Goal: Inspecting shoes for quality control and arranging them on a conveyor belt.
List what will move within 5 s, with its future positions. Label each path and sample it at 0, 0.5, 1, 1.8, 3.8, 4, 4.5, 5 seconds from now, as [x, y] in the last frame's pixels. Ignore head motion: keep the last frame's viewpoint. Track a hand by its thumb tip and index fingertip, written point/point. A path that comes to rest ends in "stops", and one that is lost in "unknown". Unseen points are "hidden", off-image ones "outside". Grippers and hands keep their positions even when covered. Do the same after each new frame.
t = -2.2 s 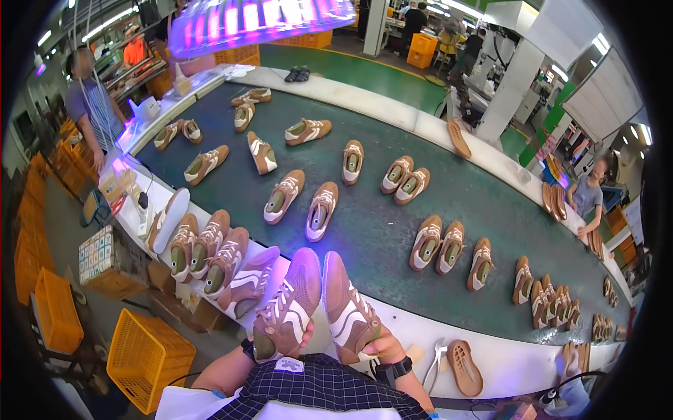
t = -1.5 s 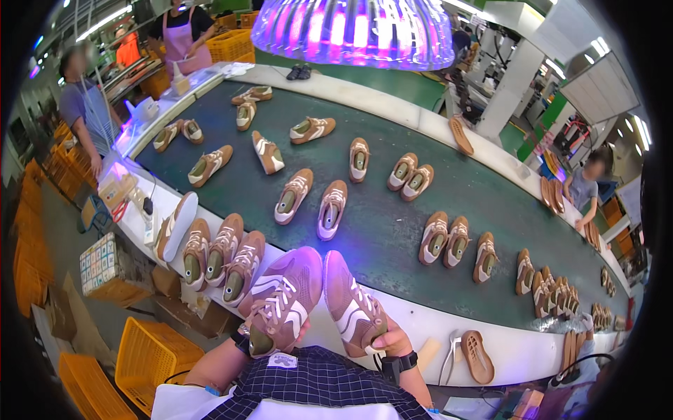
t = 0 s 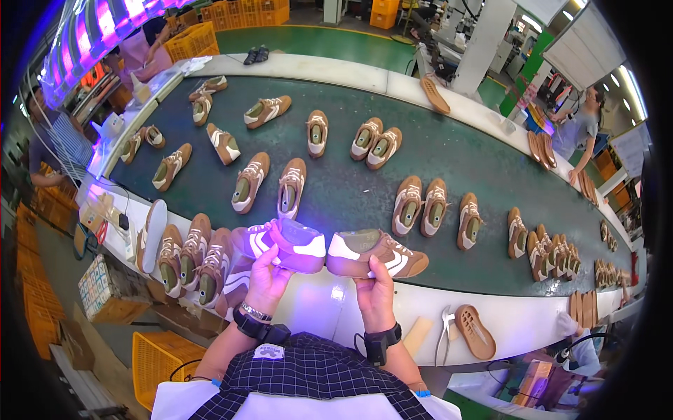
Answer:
brown sneaker with white stripes: [280, 247] [284, 246] [294, 248] [318, 306] stops
brown sneaker with white stripes: [376, 255] [378, 258] [384, 263] [379, 303] [376, 309] [374, 311] [367, 305] [373, 312]
left hand: [275, 245]/[277, 231] [281, 247]/[281, 234] [288, 252]/[291, 236] [224, 293]/[227, 288] unknown
right hand: [374, 258]/[375, 243] [375, 260]/[374, 248] [380, 271]/[379, 256] [398, 300]/[375, 296] [396, 310]/[378, 299] stops

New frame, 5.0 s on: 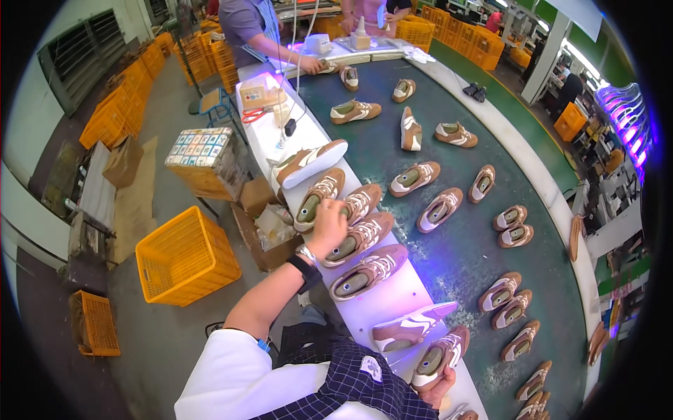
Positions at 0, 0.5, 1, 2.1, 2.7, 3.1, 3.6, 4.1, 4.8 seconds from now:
brown sneaker with white stripes: [442, 358] [441, 357] [450, 369] [474, 381] stops
brown sneaker with white stripes: [500, 292] [500, 292] [500, 292] [481, 299] [431, 311] [446, 334] [422, 318] [442, 329] [461, 296]
brown sneaker with white stripes: [512, 310] [512, 310] [512, 310] [512, 310] [511, 308] [476, 363] [462, 344] [474, 332] [507, 341]
left hand: [344, 217]/[345, 207] [323, 233]/[330, 216] [311, 224]/[319, 210] [452, 305]/[454, 293] [418, 296]/[429, 318] [432, 327]/[431, 350] [408, 314]/[419, 334] [435, 324]/[453, 316] [454, 286]/[461, 273]
right hand: [449, 367]/[440, 348] [448, 367]/[442, 348] [443, 382]/[441, 372] [469, 314]/[473, 304] [506, 316]/[502, 309] [458, 396]/[464, 360] [444, 384]/[460, 345] [476, 350]/[485, 333] [505, 347]/[511, 331]

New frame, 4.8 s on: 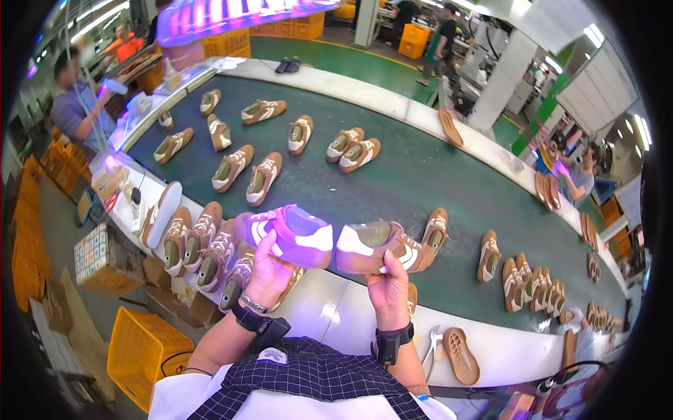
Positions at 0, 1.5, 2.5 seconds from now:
brown sneaker with white stripes: [286, 236] [308, 245] [282, 201]
brown sneaker with white stripes: [383, 248] [380, 269] [354, 196]
left hand: [273, 232]/[284, 220] [296, 231]/[312, 228] [167, 365]/[156, 368]
right hand: [388, 255]/[389, 238] [386, 276]/[375, 263] [331, 225]/[329, 220]

